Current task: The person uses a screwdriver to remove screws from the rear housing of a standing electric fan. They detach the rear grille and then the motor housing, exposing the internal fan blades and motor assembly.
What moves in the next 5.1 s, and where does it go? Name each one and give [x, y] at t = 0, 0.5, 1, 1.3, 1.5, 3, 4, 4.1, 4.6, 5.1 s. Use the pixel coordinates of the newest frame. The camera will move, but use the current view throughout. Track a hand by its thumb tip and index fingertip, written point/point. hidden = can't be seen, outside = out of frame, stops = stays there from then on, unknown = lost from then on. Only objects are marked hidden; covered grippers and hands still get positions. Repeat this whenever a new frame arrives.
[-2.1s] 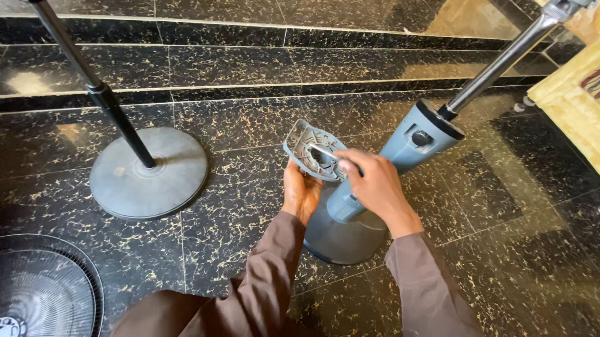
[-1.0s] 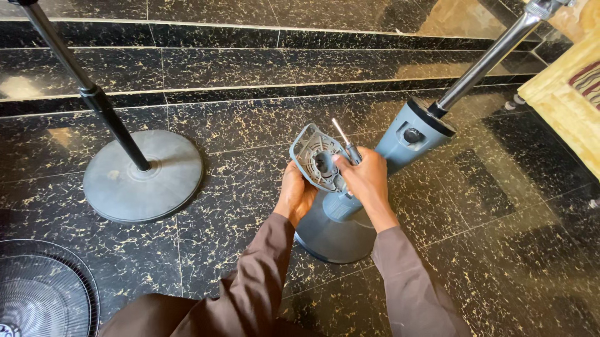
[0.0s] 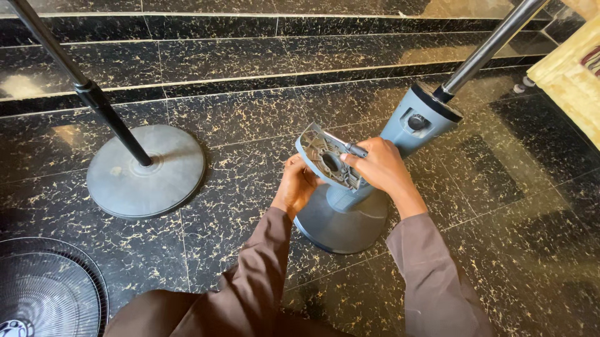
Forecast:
black-handled screwdriver: [345, 145] [342, 147] [333, 209] [328, 236] [336, 245] outside outside outside outside outside
blue-grey plastic motor cover plate: [327, 159] [319, 160] [310, 202] [314, 240] [323, 260] hidden hidden hidden hidden hidden
blue pedestal fan with exposed motor: [427, 112] [427, 112] [427, 112] [427, 112] [427, 112] [427, 112] [415, 92] [416, 91] [402, 91] [392, 96]
left hand: [314, 157]/[319, 156] [305, 153]/[321, 149] [253, 174]/[262, 174] [278, 170]/[279, 180] [302, 188]/[303, 197] outside outside outside outside outside
right hand: [344, 158]/[351, 156] [338, 158]/[345, 165] [324, 192]/[336, 199] [323, 242]/[328, 245] [328, 252]/[335, 252] outside outside outside outside outside

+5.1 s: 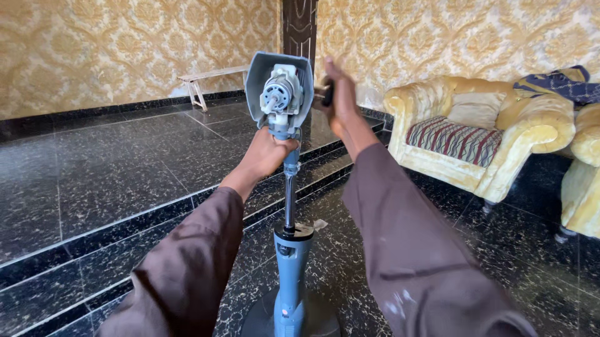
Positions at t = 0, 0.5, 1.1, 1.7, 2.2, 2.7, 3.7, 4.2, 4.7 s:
black-handled screwdriver: [327, 92] [327, 45] [324, 51] [319, 48] [315, 50] [317, 52] [311, 45] [305, 48] [305, 46]
grey vented motor housing: [278, 86] [279, 84] [303, 82] [308, 88] [309, 93] [311, 90] [302, 95] [299, 97] [296, 98]
right hand: [329, 59]/[320, 65] [327, 52]/[279, 63] [331, 57]/[302, 60] [331, 57]/[299, 57] [326, 63]/[295, 62] [327, 59]/[298, 60] [323, 53]/[290, 56] [317, 53]/[285, 62] [318, 54]/[289, 63]

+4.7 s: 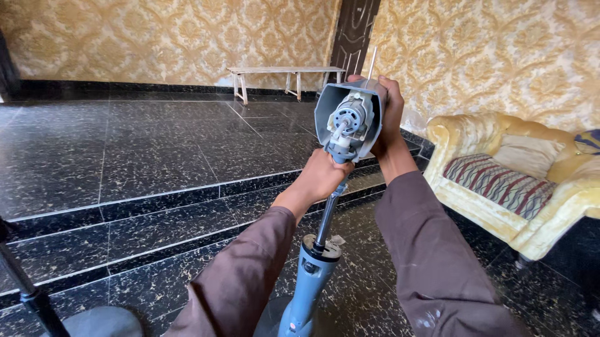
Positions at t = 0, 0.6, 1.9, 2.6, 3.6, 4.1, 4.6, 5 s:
black-handled screwdriver: [371, 66] [366, 63] [364, 70] hidden [398, 100] [388, 97] [387, 102] [391, 106]
blue pedestal fan with exposed motor: [322, 230] [318, 232] [304, 242] [299, 240] [310, 232] [306, 226] stops
left hand: [349, 164]/[344, 165] [349, 161]/[347, 164] [337, 166]/[333, 173] [332, 170]/[329, 176] [322, 146]/[320, 146] [330, 157]/[326, 163] stops
right hand: [384, 76]/[350, 79] [382, 75]/[345, 79] [373, 82]/[352, 91] [386, 85]/[362, 97] [363, 132]/[373, 90] [357, 140]/[361, 91] [350, 144]/[360, 103] [349, 145]/[366, 96]

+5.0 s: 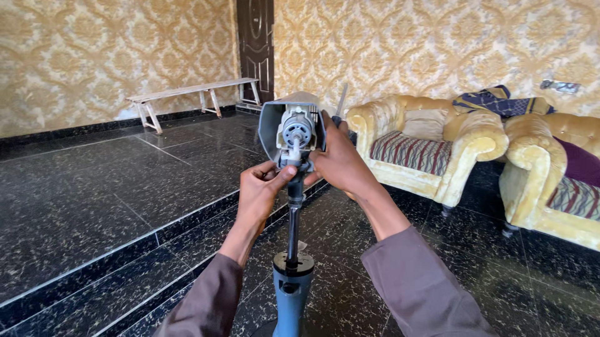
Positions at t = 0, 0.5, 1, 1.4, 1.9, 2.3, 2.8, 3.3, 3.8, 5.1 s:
black-handled screwdriver: [338, 110] [341, 114] [340, 120] [337, 157] [326, 177] [307, 177] [315, 175] [321, 172] [322, 160] [322, 168]
grey vented motor housing: [292, 125] [299, 127] [300, 127] [293, 134] [292, 125] [289, 125] [322, 120] [315, 120] [309, 117] [307, 125]
blue pedestal fan with exposed motor: [292, 243] [292, 243] [296, 247] [293, 259] [293, 255] [289, 250] [310, 235] [305, 235] [308, 233] [308, 241]
left hand: [293, 170]/[292, 172] [297, 167]/[295, 166] [298, 168]/[280, 168] [295, 181]/[281, 175] [294, 176]/[281, 165] [276, 141]/[248, 107] [299, 142]/[271, 93] [312, 134]/[276, 99] [306, 124]/[286, 108] [273, 189]/[285, 179]
right hand: [311, 153]/[313, 106] [315, 152]/[313, 112] [316, 150]/[310, 136] [303, 177]/[309, 156] [278, 204]/[304, 174] [283, 211]/[285, 191] [304, 201]/[306, 181] [297, 203]/[304, 172] [312, 169]/[303, 160] [306, 179]/[301, 168]

